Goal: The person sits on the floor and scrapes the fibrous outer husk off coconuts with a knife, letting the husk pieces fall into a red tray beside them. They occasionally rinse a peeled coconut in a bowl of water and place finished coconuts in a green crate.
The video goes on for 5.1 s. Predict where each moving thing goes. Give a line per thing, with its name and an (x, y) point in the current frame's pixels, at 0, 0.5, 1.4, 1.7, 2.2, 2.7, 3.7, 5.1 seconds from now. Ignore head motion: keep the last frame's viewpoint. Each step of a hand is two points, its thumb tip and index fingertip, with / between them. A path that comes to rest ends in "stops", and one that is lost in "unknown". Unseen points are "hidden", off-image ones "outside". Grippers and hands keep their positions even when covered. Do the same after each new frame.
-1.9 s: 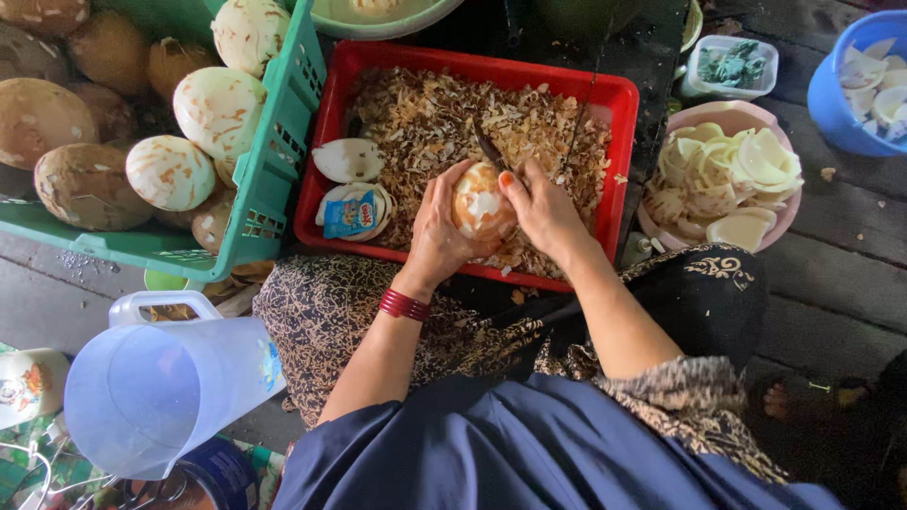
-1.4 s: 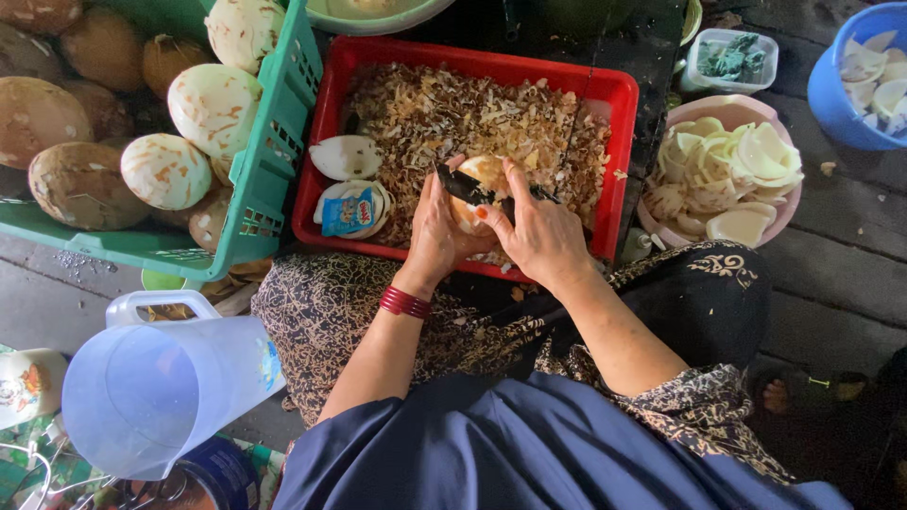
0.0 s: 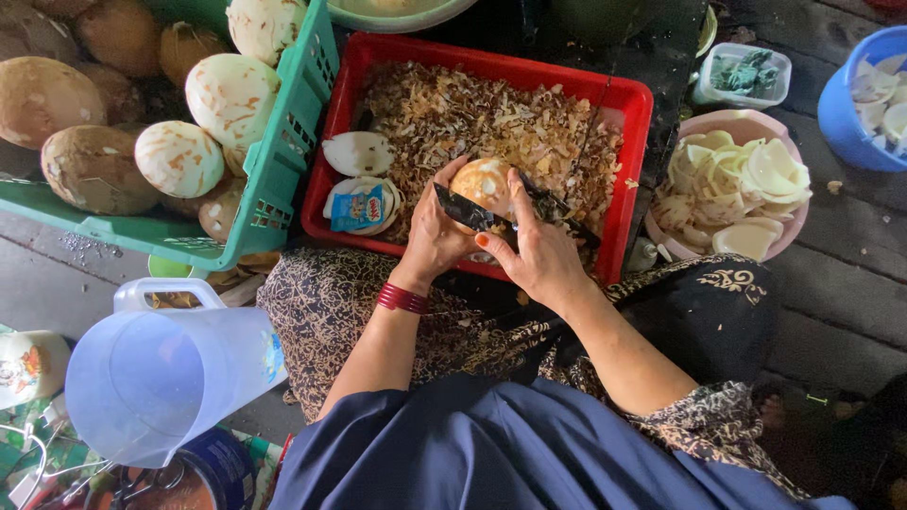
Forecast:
dark-bladed knife: (492, 224) (518, 180) (500, 209) (489, 221) (527, 173) (497, 215) (497, 208) (492, 216)
right hand: (482, 230)/(520, 164) (510, 178)/(522, 160) (485, 228)/(527, 167) (477, 230)/(520, 159) (513, 173)/(529, 170) (484, 225)/(520, 161) (487, 213)/(522, 157) (478, 227)/(511, 163)

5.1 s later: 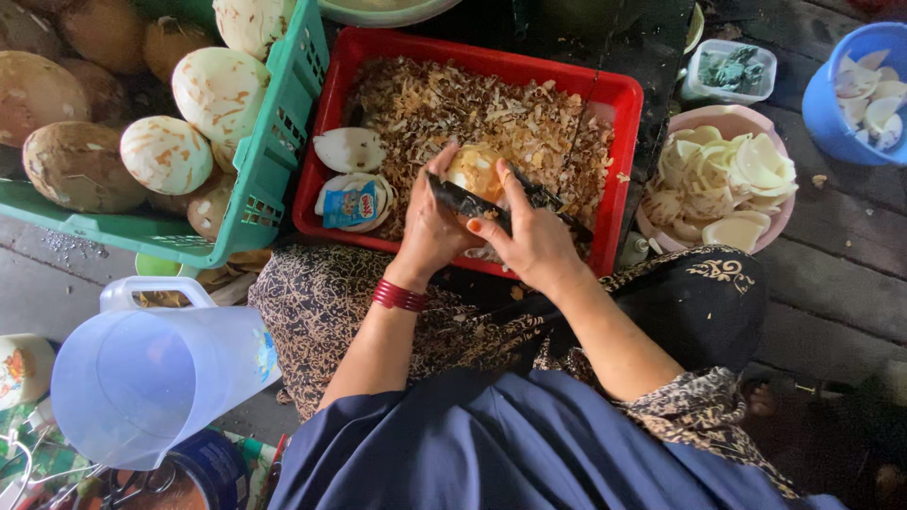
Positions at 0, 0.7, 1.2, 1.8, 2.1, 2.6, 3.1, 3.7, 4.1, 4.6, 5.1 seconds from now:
dark-bladed knife: (485, 211) (480, 224) (476, 210) (484, 190) (483, 182) (557, 163) (499, 189) (485, 202) (504, 192) (491, 197) (548, 167)
left hand: (497, 235)/(454, 148) (489, 231)/(461, 147) (494, 234)/(468, 148) (499, 207)/(458, 141) (489, 186)/(453, 135) (481, 229)/(441, 137) (489, 236)/(456, 149) (488, 235)/(478, 153) (498, 222)/(456, 142) (497, 208)/(462, 144) (500, 222)/(459, 151)
right hand: (471, 222)/(503, 158) (470, 243)/(501, 164) (471, 222)/(500, 162) (475, 198)/(504, 150) (476, 190)/(500, 144) (546, 150)/(560, 113) (490, 201)/(512, 145) (479, 219)/(496, 162) (485, 198)/(495, 143) (481, 207)/(516, 151) (538, 145)/(533, 145)

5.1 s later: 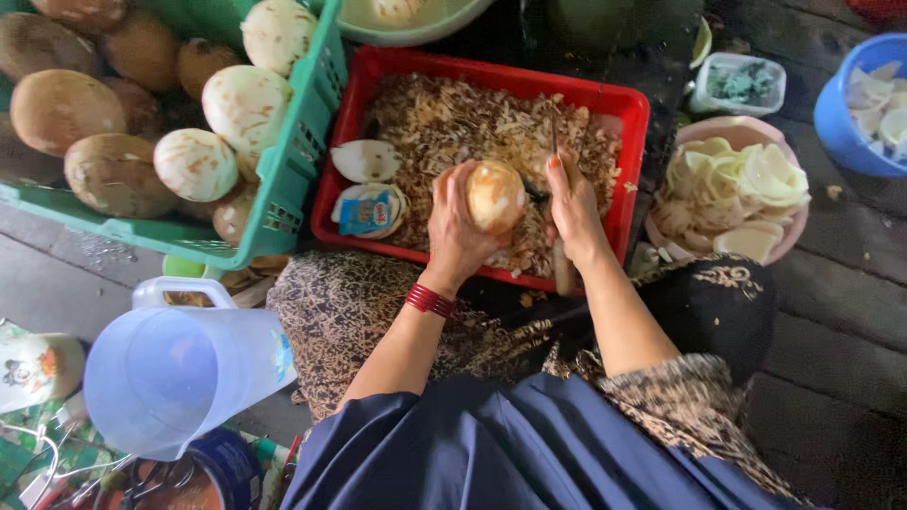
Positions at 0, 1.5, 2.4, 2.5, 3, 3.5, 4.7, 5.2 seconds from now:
small partly peeled coconut: (493, 197) (482, 199) (483, 188) (482, 184) (483, 185) (481, 186) (482, 181) (483, 174)
dark-bladed knife: (557, 177) (499, 191) (500, 185) (500, 181) (498, 204) (496, 195) (498, 184) (509, 173)
left hand: (509, 231)/(470, 162) (509, 232)/(470, 159) (505, 225)/(472, 149) (508, 219)/(469, 143) (505, 221)/(462, 145) (503, 221)/(468, 152) (504, 207)/(464, 146) (508, 193)/(462, 141)
right hand: (547, 156)/(542, 156) (496, 198)/(513, 175) (488, 190)/(507, 168) (487, 180)/(509, 155) (484, 209)/(508, 162) (486, 199)/(510, 173) (489, 188)/(510, 154) (501, 160)/(513, 135)

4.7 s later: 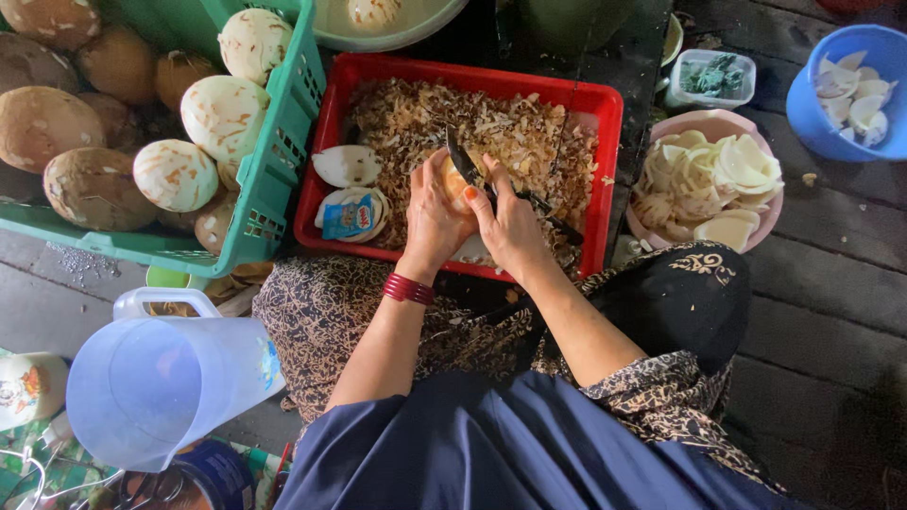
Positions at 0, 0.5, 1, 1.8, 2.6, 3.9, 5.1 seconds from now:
small partly peeled coconut: (463, 181) (464, 175) (470, 193) (486, 199) (469, 185) (462, 181) (472, 194)
dark-bladed knife: (479, 184) (489, 172) (506, 185) (521, 178) (482, 196) (476, 184) (506, 187)
left hand: (487, 206)/(444, 148) (490, 192)/(442, 143) (494, 240)/(460, 158) (502, 228)/(465, 160) (494, 219)/(455, 157) (491, 215)/(446, 151) (493, 231)/(460, 161)
right hand: (470, 187)/(490, 154) (479, 160)/(492, 135) (489, 190)/(502, 161) (504, 157)/(511, 158) (472, 201)/(498, 173) (468, 185)/(490, 159) (499, 173)/(500, 175)

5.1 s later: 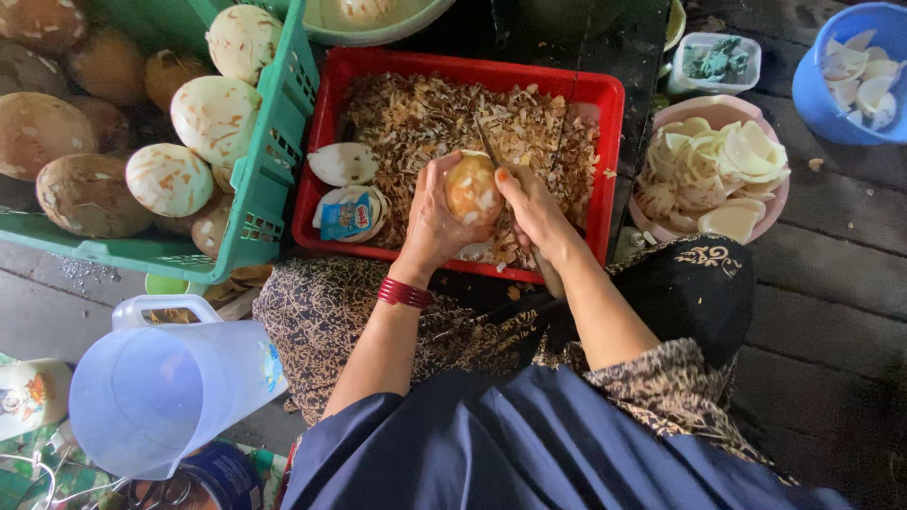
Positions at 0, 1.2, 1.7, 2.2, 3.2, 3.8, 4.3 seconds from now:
dark-bladed knife: (506, 181) (483, 189) (529, 213) (478, 214) (485, 208) (485, 181) (480, 208)
right hand: (499, 168)/(499, 169) (475, 199)/(512, 168) (523, 167)/(511, 175) (465, 229)/(506, 166) (474, 218)/(507, 165) (474, 181)/(496, 151) (463, 224)/(507, 157)

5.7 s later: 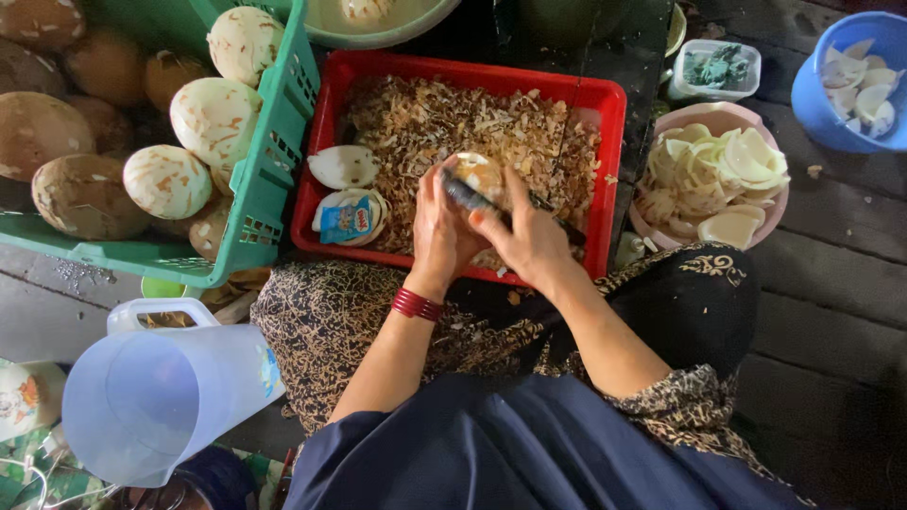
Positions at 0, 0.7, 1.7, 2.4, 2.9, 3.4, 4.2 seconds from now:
dark-bladed knife: (488, 208) (510, 203) (482, 191) (482, 204) (482, 186) (501, 177) (488, 205)
left hand: (497, 209)/(456, 154) (487, 233)/(446, 154) (488, 214)/(445, 154) (489, 213)/(453, 146) (482, 190)/(442, 141) (484, 219)/(445, 146) (499, 234)/(456, 151)
right hand: (482, 208)/(521, 163) (501, 180)/(499, 192) (474, 200)/(505, 162) (471, 213)/(508, 157) (472, 191)/(504, 152) (493, 182)/(507, 165) (477, 216)/(515, 161)

